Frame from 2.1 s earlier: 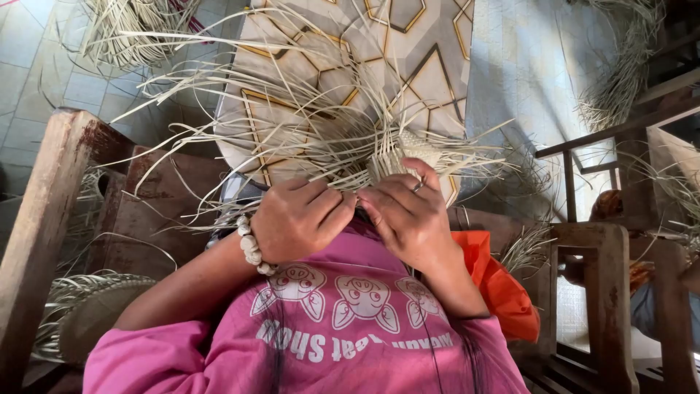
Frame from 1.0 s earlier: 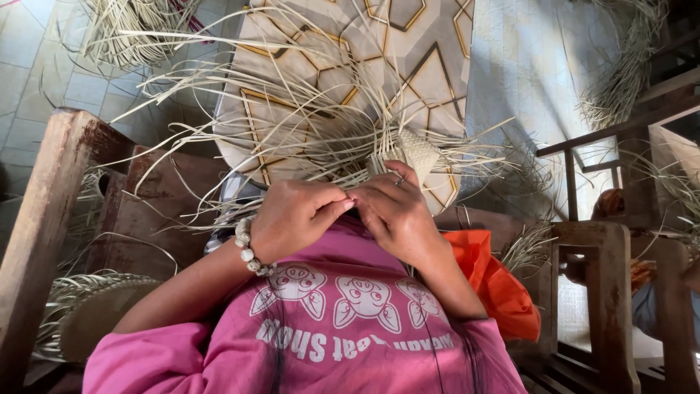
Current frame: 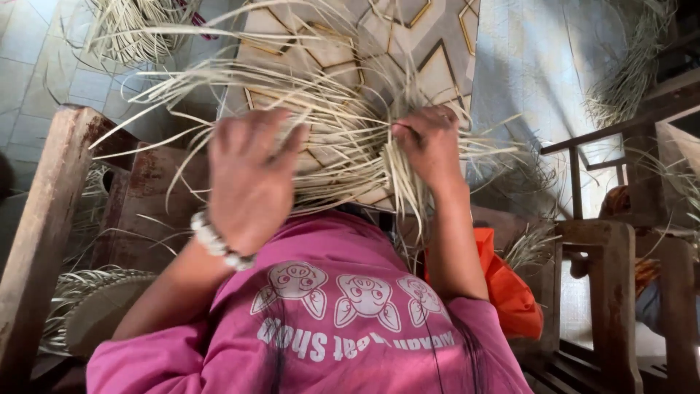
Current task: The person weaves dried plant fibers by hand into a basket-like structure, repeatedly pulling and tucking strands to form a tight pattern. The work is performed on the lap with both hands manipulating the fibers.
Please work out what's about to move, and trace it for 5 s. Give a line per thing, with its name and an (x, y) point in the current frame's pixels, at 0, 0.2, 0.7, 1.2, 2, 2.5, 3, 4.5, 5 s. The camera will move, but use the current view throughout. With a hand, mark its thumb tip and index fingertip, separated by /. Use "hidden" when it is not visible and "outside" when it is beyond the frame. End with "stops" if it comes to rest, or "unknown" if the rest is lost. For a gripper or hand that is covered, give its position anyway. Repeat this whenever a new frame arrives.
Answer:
partly woven straw basket with loose strands: (402, 153) (398, 157) (400, 159) (400, 156) (406, 157) (401, 152) (399, 151) (382, 171) (378, 175)
left hand: (285, 155)/(302, 133) (355, 149)/(363, 143) (342, 142)/(346, 140) (373, 243)/(399, 269) (396, 283)/(392, 289) (380, 148)/(364, 142) (383, 150)/(379, 147) (353, 170)/(352, 177) (350, 168)/(349, 170)
right hand: (391, 129)/(397, 127) (377, 142)/(383, 137) (373, 152)/(381, 150) (387, 155)/(386, 133) (405, 161)/(405, 148) (400, 150)/(399, 142) (392, 163)/(398, 153) (372, 143)/(362, 139) (370, 144)/(369, 148)

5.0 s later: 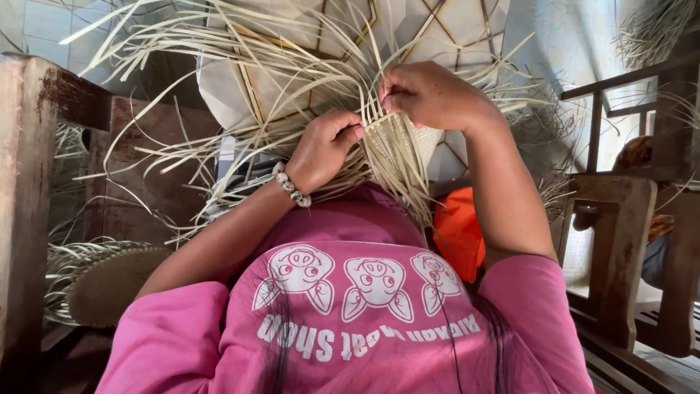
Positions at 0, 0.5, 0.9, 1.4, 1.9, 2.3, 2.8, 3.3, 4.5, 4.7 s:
left hand: (364, 131)/(363, 133) (367, 136)/(366, 138) (369, 143)/(368, 151) (373, 148)/(370, 155) (369, 147)/(370, 149) (368, 147)/(372, 150) (373, 149)/(373, 156) (365, 142)/(369, 154) (372, 144)/(377, 145) (374, 146)/(380, 145)
right hand: (389, 101)/(388, 107) (382, 125)/(393, 133) (389, 134)/(393, 138) (382, 128)/(394, 136) (395, 100)/(371, 96) (382, 134)/(377, 129) (369, 137)/(367, 135) (380, 167)/(376, 170) (399, 153)/(410, 109) (407, 162)/(412, 114)

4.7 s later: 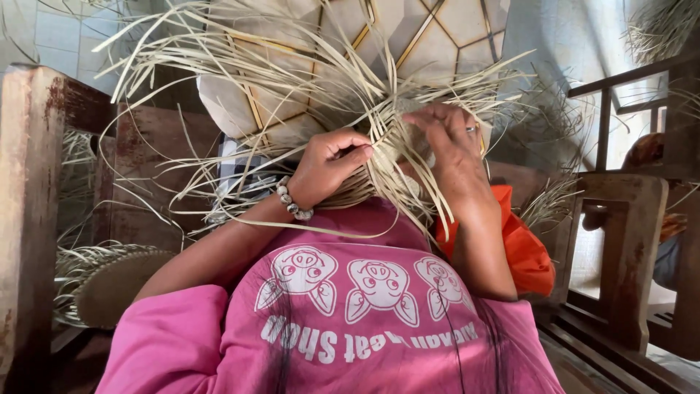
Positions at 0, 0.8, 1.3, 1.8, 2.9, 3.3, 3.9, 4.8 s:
partly woven straw basket with loose strands: (402, 149) (406, 156) (405, 159) (407, 155) (418, 151) (413, 155) (404, 157) (404, 153)
left hand: (370, 150)/(377, 149) (380, 150)/(385, 153) (383, 151)/(387, 156) (382, 159)/(382, 157) (388, 156)/(395, 150) (388, 156)/(391, 155) (384, 157)/(380, 151) (381, 144)/(375, 148)
right hand: (404, 166)/(408, 118) (411, 133)/(413, 130) (399, 156)/(398, 144) (391, 170)/(387, 154) (416, 166)/(405, 152) (414, 166)/(404, 150) (384, 132)/(384, 127) (387, 130)/(393, 131)

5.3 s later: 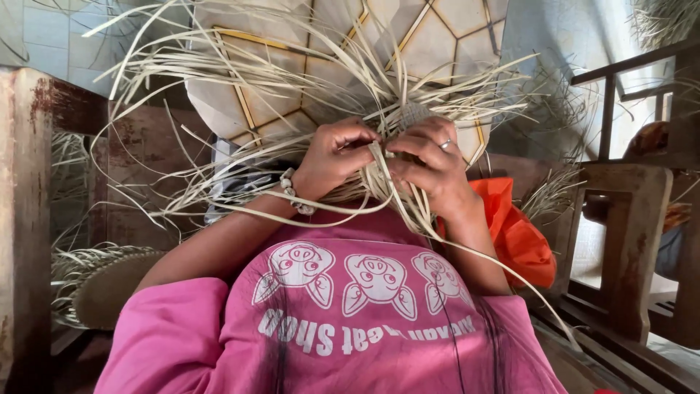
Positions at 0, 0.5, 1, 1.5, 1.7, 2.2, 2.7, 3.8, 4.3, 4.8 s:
left hand: (377, 149)/(379, 148) (375, 147)/(391, 144) (380, 158)/(384, 149) (391, 153)/(384, 160) (382, 142)/(379, 142) (379, 151)/(388, 146) (375, 147)/(382, 148) (386, 147)/(382, 144) (391, 146)/(386, 147) (399, 115)/(386, 135)
right hand: (391, 179)/(385, 166) (398, 153)/(398, 142) (380, 141)/(388, 140) (387, 136)/(391, 137) (393, 167)/(392, 166) (400, 159)/(397, 155) (396, 147)/(394, 144) (396, 163)/(399, 158) (376, 111)/(375, 114) (386, 143)/(375, 131)

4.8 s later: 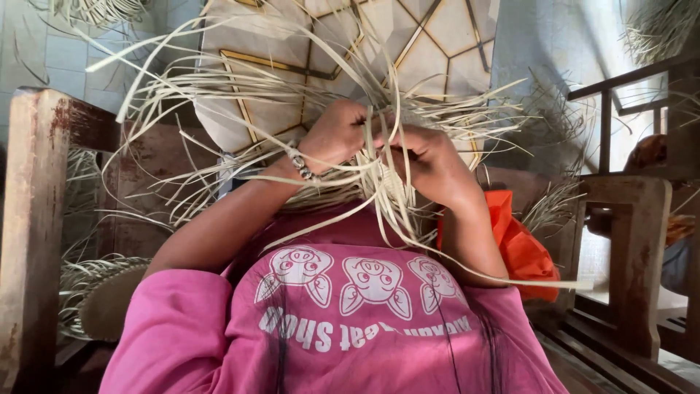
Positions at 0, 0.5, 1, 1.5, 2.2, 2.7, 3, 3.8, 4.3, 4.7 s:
partly woven straw basket with loose strands: (392, 159) (397, 109) (400, 110) (404, 99) (415, 117) (408, 125) (405, 127) stops
left hand: (393, 126)/(381, 145) (370, 59)/(375, 63) (407, 74)/(385, 74) (399, 50)/(390, 50) (320, 7)/(317, 41) (383, 134)/(370, 136) (375, 131)/(372, 138) (374, 140)/(376, 130) (376, 126)/(375, 117) (369, 119)/(373, 112)
right hand: (380, 152)/(369, 140) (512, 87)/(522, 30) (454, 112)/(439, 103) (383, 195)/(384, 191) (467, 252)/(452, 244) (398, 113)/(386, 72) (392, 119)/(376, 88) (390, 115)/(399, 104) (382, 103)/(391, 95) (380, 138)/(387, 132)

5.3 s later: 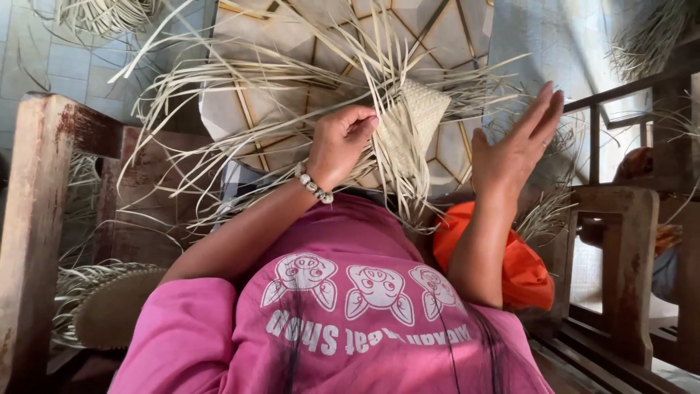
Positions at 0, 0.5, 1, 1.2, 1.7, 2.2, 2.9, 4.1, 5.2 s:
partly woven straw basket with loose strands: (407, 123) (402, 115) (413, 116) (412, 124) (412, 128) (418, 130) (425, 153) (404, 161) (410, 147)
left hand: (374, 121)/(378, 114) (368, 198)/(361, 188) (333, 115)/(335, 102) (359, 112)/(356, 79) (363, 203)/(366, 195) (398, 110)/(386, 111) (397, 151)/(395, 148) (376, 156)/(382, 149) (371, 149)/(380, 124)
right hand: (479, 135)/(553, 84) (404, 177)/(435, 123) (417, 198)/(429, 148) (414, 206)/(427, 161) (403, 209)/(434, 162) (410, 200)/(443, 156) (414, 132)/(406, 137) (394, 122)/(388, 121) (311, 220)/(311, 220)

